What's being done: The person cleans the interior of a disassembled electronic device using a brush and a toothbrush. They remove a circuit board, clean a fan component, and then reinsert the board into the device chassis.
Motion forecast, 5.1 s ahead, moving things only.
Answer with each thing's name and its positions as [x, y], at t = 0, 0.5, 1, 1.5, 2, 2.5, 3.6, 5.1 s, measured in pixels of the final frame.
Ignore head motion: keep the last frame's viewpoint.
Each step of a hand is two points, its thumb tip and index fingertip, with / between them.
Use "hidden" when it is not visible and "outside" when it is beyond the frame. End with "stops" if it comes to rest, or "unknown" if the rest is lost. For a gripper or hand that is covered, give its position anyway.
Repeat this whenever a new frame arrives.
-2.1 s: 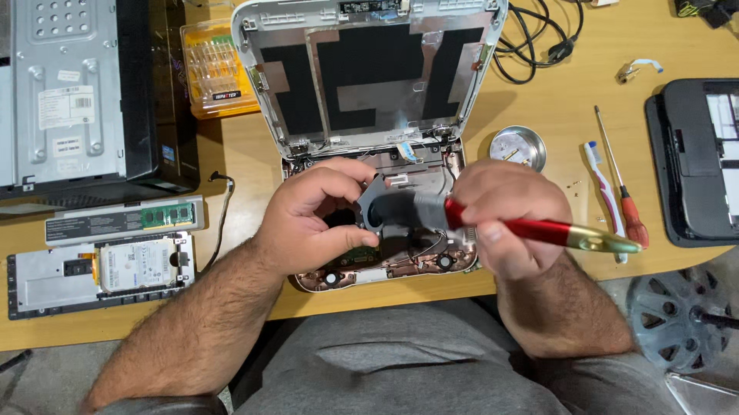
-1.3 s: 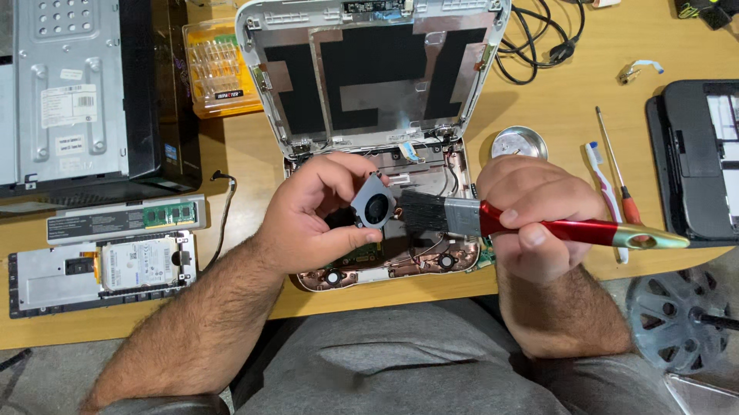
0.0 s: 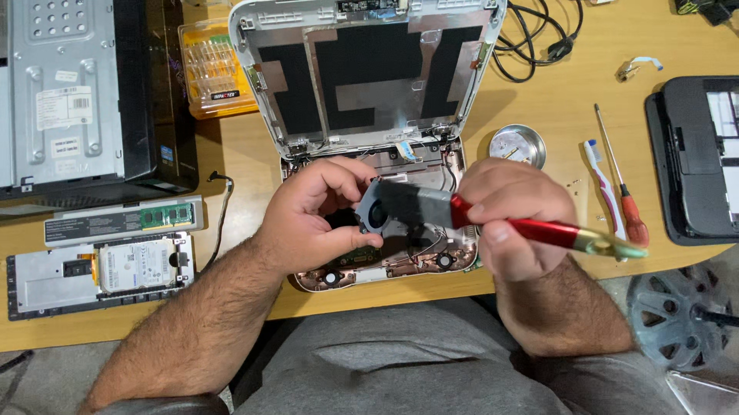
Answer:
small grey cooling fan: [372, 209] [371, 207] [376, 209] [374, 205] [364, 188] [376, 188] [327, 163] [331, 179]
red-handled paintbrush: [499, 219] [469, 245] [468, 242] [487, 227] [645, 202] [669, 181] [639, 180] [639, 180]
left hand: [382, 237]/[353, 198] [386, 237]/[359, 203] [389, 238]/[365, 207] [389, 235]/[363, 207] [371, 224]/[349, 183] [366, 204]/[373, 170] [319, 170]/[318, 126] [277, 198]/[267, 190]
right hand: [493, 224]/[478, 222] [462, 252]/[444, 247] [462, 245]/[447, 248] [474, 227]/[460, 234] [637, 231]/[639, 223] [697, 209]/[679, 191] [672, 228]/[678, 203] [344, 199]/[331, 177]

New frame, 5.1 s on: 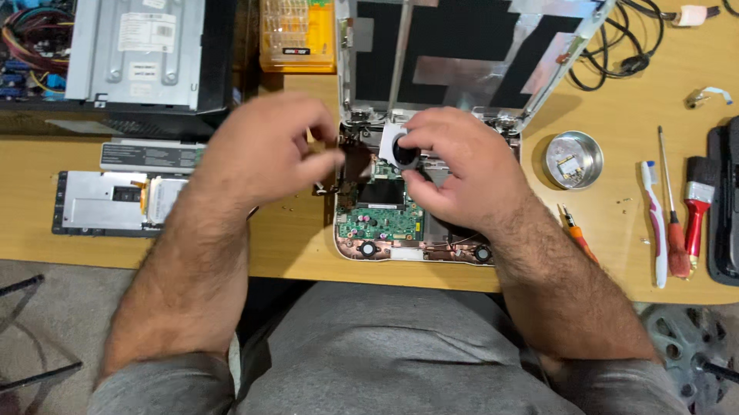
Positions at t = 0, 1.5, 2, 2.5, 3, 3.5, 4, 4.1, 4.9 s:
small grey cooling fan: [400, 148] [372, 168] [363, 167] stops
left hand: [340, 158]/[332, 149] [311, 148]/[327, 157] [327, 156]/[333, 159] [332, 170]/[334, 160] [338, 179]/[338, 159] [341, 180]/[339, 157] [345, 181]/[344, 156] [348, 183]/[349, 153] [355, 192]/[357, 154]
right hand: [407, 170]/[401, 145] [382, 186]/[378, 170] [372, 181]/[371, 169] [370, 181]/[368, 173] [378, 170]/[375, 162] [382, 164]/[381, 159] [392, 157]/[389, 155] [395, 162]/[393, 152] [392, 165]/[390, 164]

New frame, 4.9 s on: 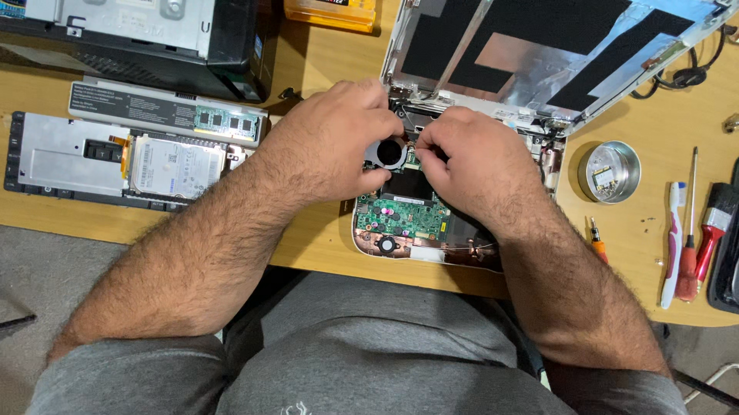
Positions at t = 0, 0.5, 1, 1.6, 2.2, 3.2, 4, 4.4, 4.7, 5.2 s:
small grey cooling fan: [387, 152] [384, 151] [391, 129] [343, 109] [323, 101] [341, 98] stops
orange precision screwdriver: [598, 247] [598, 247] [598, 247] [598, 247] [608, 258] [609, 243] [569, 231] [605, 206] [570, 160] [559, 172]
tiny screw: hidden hidden hidden hidden hidden hidden hidden [481, 170] [459, 130] [464, 153]
left hand: [382, 180]/[392, 137] [381, 179]/[387, 138] [397, 161]/[411, 103] [334, 127]/[333, 108] [319, 130]/[317, 80] [280, 179]/[293, 170] [307, 184]/[303, 187] [476, 162]/[477, 157] [449, 136]/[449, 129] [457, 151]/[455, 142]
right hand: [428, 154]/[425, 153] [430, 147]/[427, 142] [430, 145]/[429, 126] [660, 207]/[693, 178] [603, 275]/[625, 254] [614, 246]/[638, 244] [572, 234]/[589, 229] [615, 220]/[646, 186] [584, 183]/[606, 159] [571, 200]/[595, 183]

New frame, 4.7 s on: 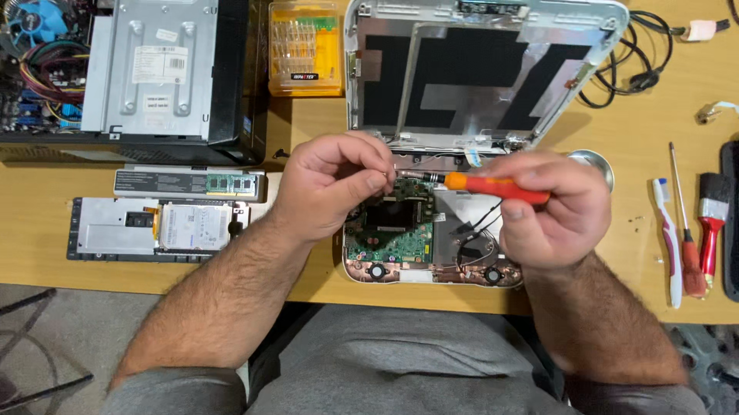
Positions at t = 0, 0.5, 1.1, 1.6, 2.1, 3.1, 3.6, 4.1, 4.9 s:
orange precision screwdriver: [479, 184] [475, 199] [475, 203] [476, 201] [470, 202] [523, 177] [499, 178] [426, 161] [409, 176]
tiny screw: [393, 172] [402, 189] [402, 190] [403, 191] [406, 188] [449, 156] [417, 160] hidden hidden
left hand: [387, 177]/[383, 172] [397, 188]/[392, 181] [397, 188]/[392, 181] [400, 192]/[394, 186] [402, 189]/[397, 185] [398, 269]/[413, 233] [352, 239]/[353, 204] [354, 255]/[357, 218] [341, 216]/[357, 215]
right hand: [506, 200]/[518, 177] [499, 216]/[514, 199] [498, 218]/[511, 203] [502, 212]/[518, 197] [494, 224]/[495, 201] [541, 182]/[563, 175] [487, 181]/[521, 161] [408, 167]/[415, 141] [393, 181]/[393, 143]

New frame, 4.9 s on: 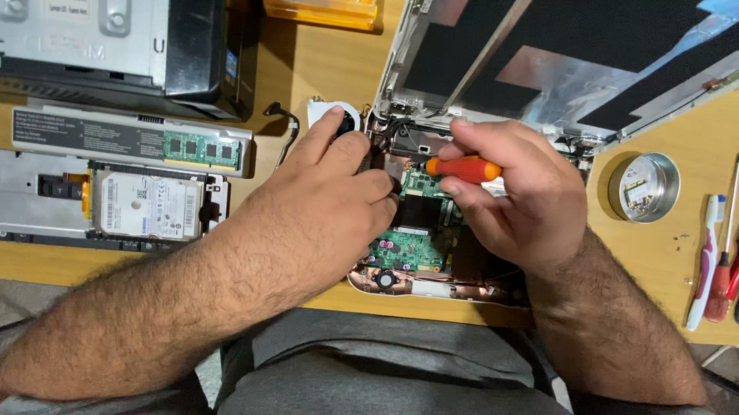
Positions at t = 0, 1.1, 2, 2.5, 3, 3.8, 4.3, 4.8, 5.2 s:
orange precision screwdriver: [460, 168] [429, 170] [428, 170] [429, 164] [430, 172] [430, 167] [434, 164] [430, 173] [434, 160]
left hand: [361, 210]/[380, 209] [361, 212]/[374, 210] [362, 220]/[374, 215] [361, 218]/[372, 219] [365, 220]/[370, 219] [348, 207]/[362, 212] [352, 215]/[364, 210] [344, 194]/[356, 191] [343, 194]/[359, 188]
right hand: [446, 179]/[457, 126] [448, 180]/[437, 143] [431, 178]/[450, 171] [445, 175]/[452, 161] [414, 184]/[458, 182] [435, 175]/[441, 160] [430, 177]/[466, 156] [416, 190]/[453, 182] [426, 172]/[456, 164]

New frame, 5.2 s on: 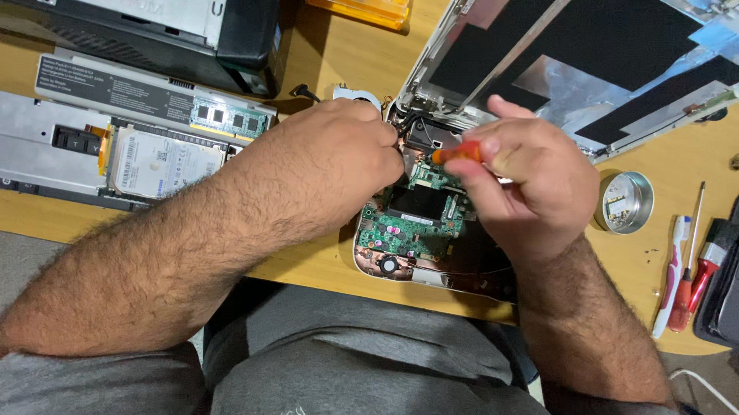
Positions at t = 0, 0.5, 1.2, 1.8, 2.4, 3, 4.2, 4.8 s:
orange precision screwdriver: [457, 154] [453, 159] [453, 157] [452, 153] [450, 156] [454, 156] [486, 174] [486, 181]
tiny screw: hidden hidden hidden hidden hidden hidden [330, 204] [387, 194]
left hand: [362, 182]/[379, 178] [363, 187]/[370, 175] [369, 176]/[369, 179] [368, 174]/[373, 178] [362, 182]/[368, 187] [365, 183]/[370, 185] [316, 200]/[316, 192] [321, 184]/[308, 192]
right hand: [449, 165]/[478, 159] [442, 171]/[478, 161] [442, 162]/[484, 160] [450, 157]/[475, 154] [442, 162]/[470, 156] [457, 165]/[475, 147] [476, 183]/[507, 166] [472, 186]/[501, 176]

